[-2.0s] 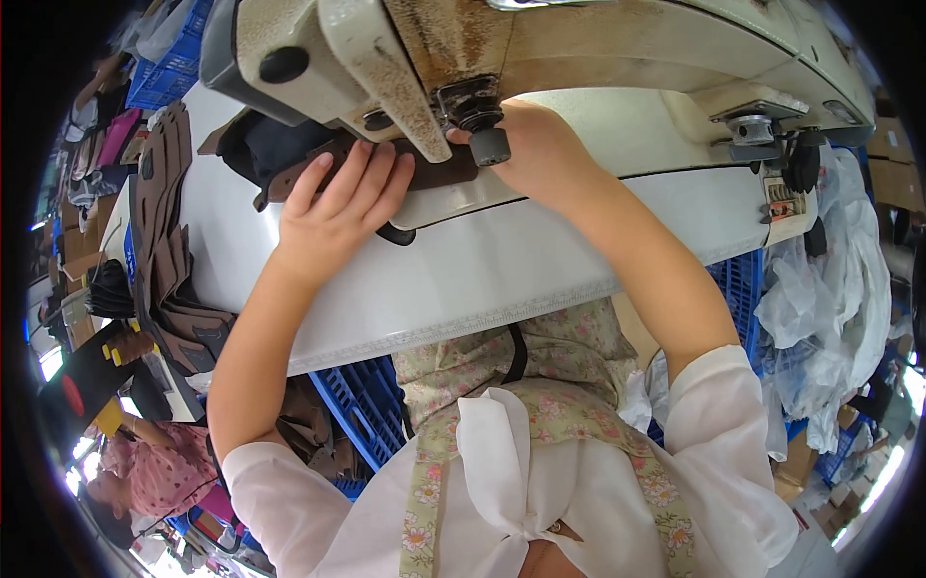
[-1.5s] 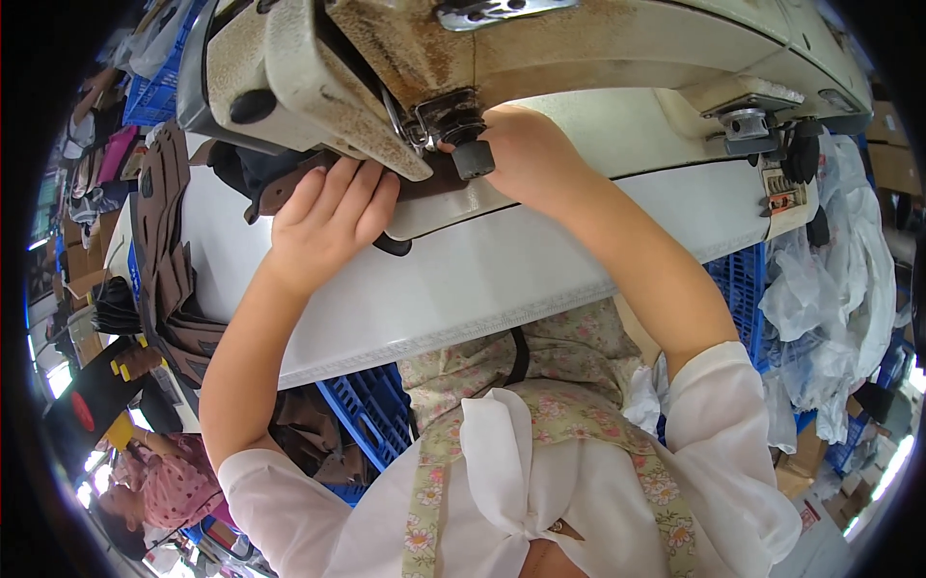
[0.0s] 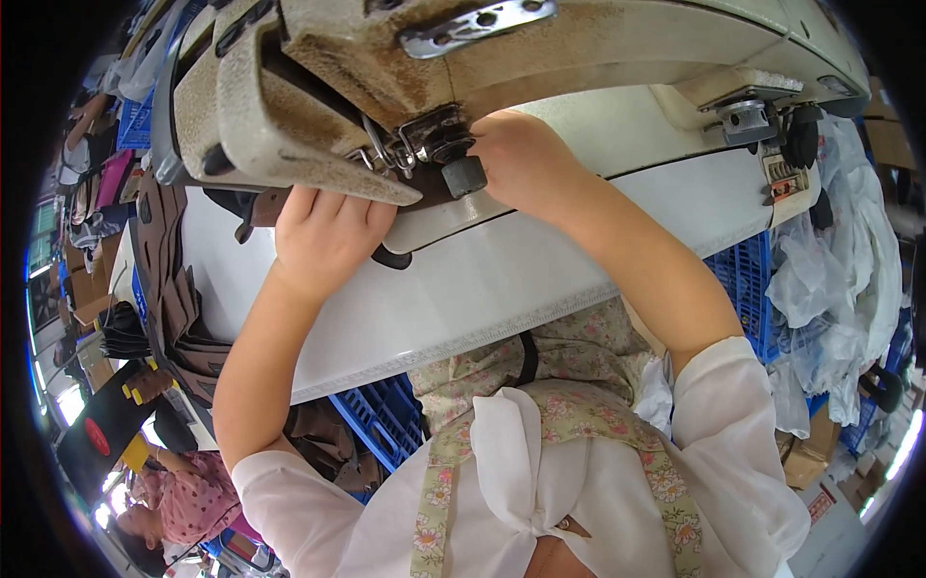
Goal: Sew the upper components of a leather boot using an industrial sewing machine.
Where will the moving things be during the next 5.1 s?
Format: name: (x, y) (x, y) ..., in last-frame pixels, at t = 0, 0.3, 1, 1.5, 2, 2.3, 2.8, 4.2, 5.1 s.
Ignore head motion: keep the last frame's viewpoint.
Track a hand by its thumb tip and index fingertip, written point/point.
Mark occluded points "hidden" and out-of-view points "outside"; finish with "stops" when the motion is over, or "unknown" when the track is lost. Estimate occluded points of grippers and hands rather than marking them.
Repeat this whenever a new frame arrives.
brown leather boot upper: (272, 205) (261, 205) (316, 213) (307, 198) (302, 198) (302, 197) (297, 198) (313, 202) (328, 213)
left hand: (371, 195)/(374, 188) (367, 197)/(379, 182) (300, 240)/(264, 221) (267, 237)/(272, 194) (305, 216)/(312, 158) (305, 212)/(317, 157) (308, 206)/(313, 150) (372, 193)/(331, 180) (380, 210)/(336, 197)

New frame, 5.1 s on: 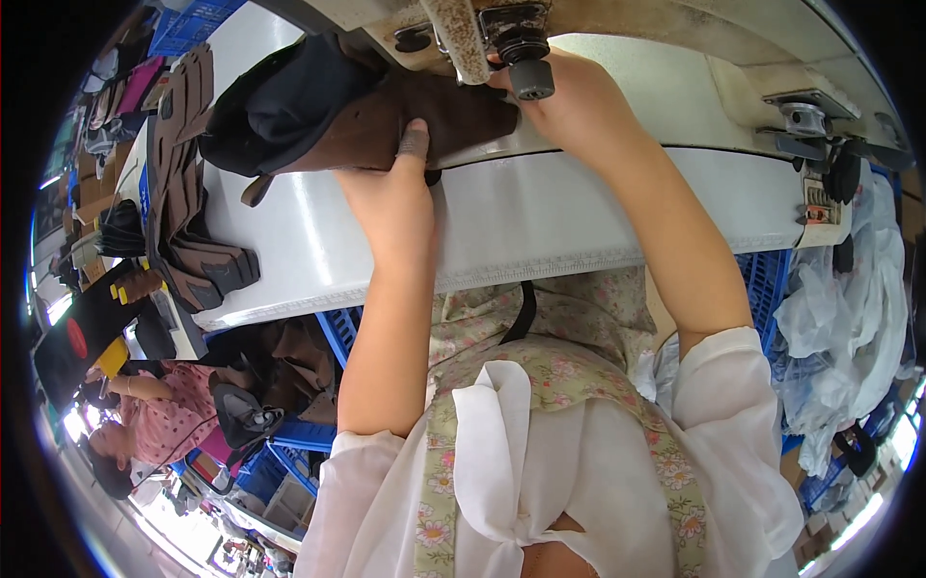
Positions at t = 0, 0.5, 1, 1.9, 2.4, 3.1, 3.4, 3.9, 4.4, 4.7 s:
brown leather boot upper: (357, 118) (355, 114) (356, 110) (358, 100) (362, 96) (418, 88) (429, 86) (428, 81) (426, 79) (424, 72)
left hand: (413, 124)/(369, 106) (415, 123)/(368, 104) (417, 120)/(374, 101) (415, 110)/(372, 103) (408, 99)/(373, 86) (387, 86)/(365, 67) (385, 79)/(367, 60) (382, 75)/(363, 52) (381, 55)/(357, 33) (380, 47)/(359, 21)
right hand: (523, 91)/(496, 82) (524, 94)/(502, 84) (513, 87)/(486, 75) (551, 78)/(495, 73) (548, 77)/(493, 73) (553, 75)/(494, 75) stops

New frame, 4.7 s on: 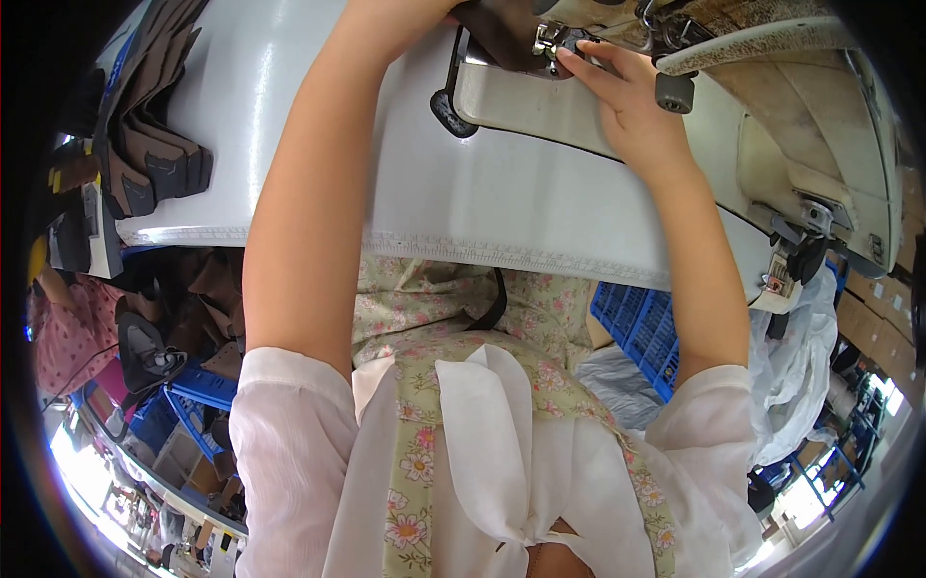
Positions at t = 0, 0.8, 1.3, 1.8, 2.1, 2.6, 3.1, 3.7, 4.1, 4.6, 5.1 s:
brown leather boot upper: (499, 26) (503, 14) outside outside outside outside outside outside outside outside outside
sewing machine handwheel: hidden hidden hidden hidden hidden hidden hidden hidden (898, 286) (879, 237) (876, 261)
left hand: outside outside (531, 11)/outside (505, 41)/(460, 16) (505, 45)/(469, 17) (498, 49)/(466, 16) (499, 48)/(475, 14) (497, 47)/(467, 13) (482, 34)/(448, 10) (481, 27)/(451, 2) (460, 19)/outside
right hand: (613, 88)/(563, 58) (604, 82)/(561, 50) (606, 89)/(566, 51) (590, 90)/(569, 69) (582, 97)/(586, 93) (579, 105)/(594, 106) (577, 103)/(588, 99) (590, 93)/(587, 84) (788, 255)/(797, 235) (881, 246)/(869, 242) (782, 286)/(784, 274)

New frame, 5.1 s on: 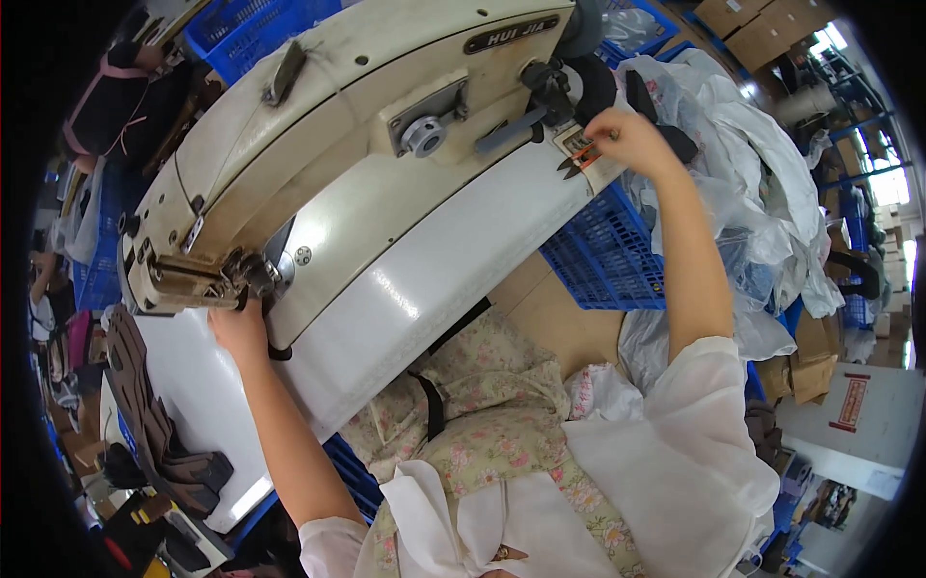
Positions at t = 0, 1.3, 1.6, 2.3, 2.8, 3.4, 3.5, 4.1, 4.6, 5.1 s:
brown leather boot upper: (217, 301) (188, 291) (205, 271) (170, 307) (170, 314) (171, 314) (170, 309) (131, 415) (142, 426) (145, 442)
orange thread snips: (583, 158) (228, 375) (216, 356) (300, 347) (240, 316) (235, 311) (233, 311) (248, 453) (253, 481) (254, 519)
left hand: (252, 286)/(229, 278) (253, 297)/(258, 294) (264, 279)/(258, 279) (199, 320)/(204, 326) (198, 325)/(211, 334) (199, 325)/(205, 326) (196, 326)/(204, 326) (178, 462)/(197, 479) (197, 486)/(214, 498) (202, 521)/(234, 536)
right hand: (601, 137)/(591, 129) (226, 363)/(217, 279) (228, 339)/(218, 271) (309, 369)/(297, 330) (273, 315)/(248, 292) (264, 309)/(247, 290) (266, 312)/(247, 291) (287, 440)/(244, 435) (293, 458)/(245, 459) (294, 484)/(250, 492)

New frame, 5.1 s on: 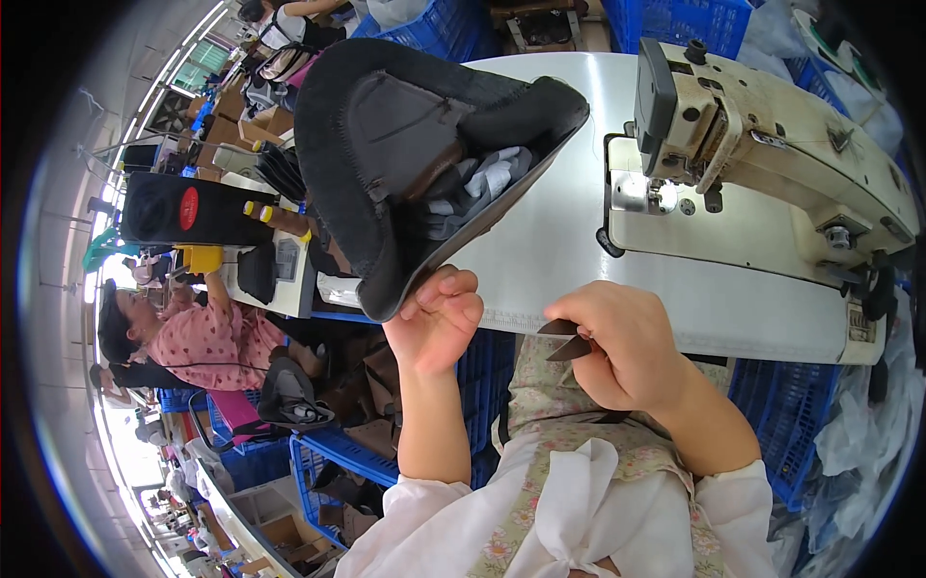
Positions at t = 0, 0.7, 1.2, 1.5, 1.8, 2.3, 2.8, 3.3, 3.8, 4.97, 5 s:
brown leather boot upper: (422, 162) (409, 176) (417, 193) (452, 252) (483, 281) (541, 351) (544, 293) (542, 259) (561, 251) (592, 250) (593, 251)
orange thread snips: (573, 340) (615, 385) (592, 426) (598, 510) (563, 429) (674, 216) (645, 218) (736, 237) (789, 254) stops
left hand: (384, 272)/(398, 316) (364, 314)/(380, 352) (363, 339)/(379, 365) (387, 329)/(433, 288) (433, 333)/(467, 309) (512, 320)/(446, 220) (458, 357)/(413, 294) (417, 243)/(407, 211) (423, 221)/(424, 202) (478, 223)/(483, 194) (476, 226)/(480, 196)
right hand: (585, 347)/(556, 312) (594, 378)/(593, 363) (580, 407)/(576, 400) (569, 388)/(532, 407) (577, 361)/(568, 362) (579, 247)/(608, 245) (598, 226)/(612, 227) (726, 247)/(733, 233) (645, 286)/(624, 251) (651, 256)/(643, 234) (650, 258)/(643, 236)

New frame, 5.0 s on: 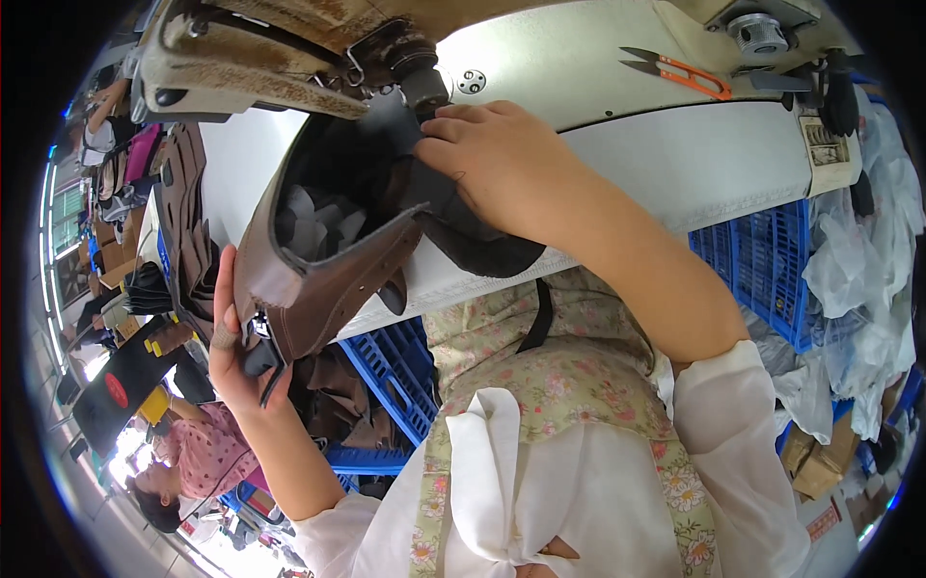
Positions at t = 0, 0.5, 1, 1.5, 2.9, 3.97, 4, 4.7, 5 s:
brown leather boot upper: (369, 224) (382, 237) (388, 235) (395, 231) (406, 230) (408, 234) (407, 236) (419, 236) (415, 235)
left hand: (227, 317)/(238, 250) (264, 339)/(255, 272) (277, 346)/(264, 281) (284, 351)/(269, 287) (315, 359)/(284, 291) (321, 360)/(288, 292) (322, 360)/(289, 292) (340, 363)/(290, 294) (340, 355)/(288, 291)
right hand: (461, 172)/(435, 153) (469, 159)/(439, 144) (477, 153)/(443, 139) (474, 144)/(447, 138) (479, 140)/(458, 132) (465, 140)/(467, 130) (465, 140)/(467, 130) (469, 144)/(463, 132) (469, 142)/(459, 129)

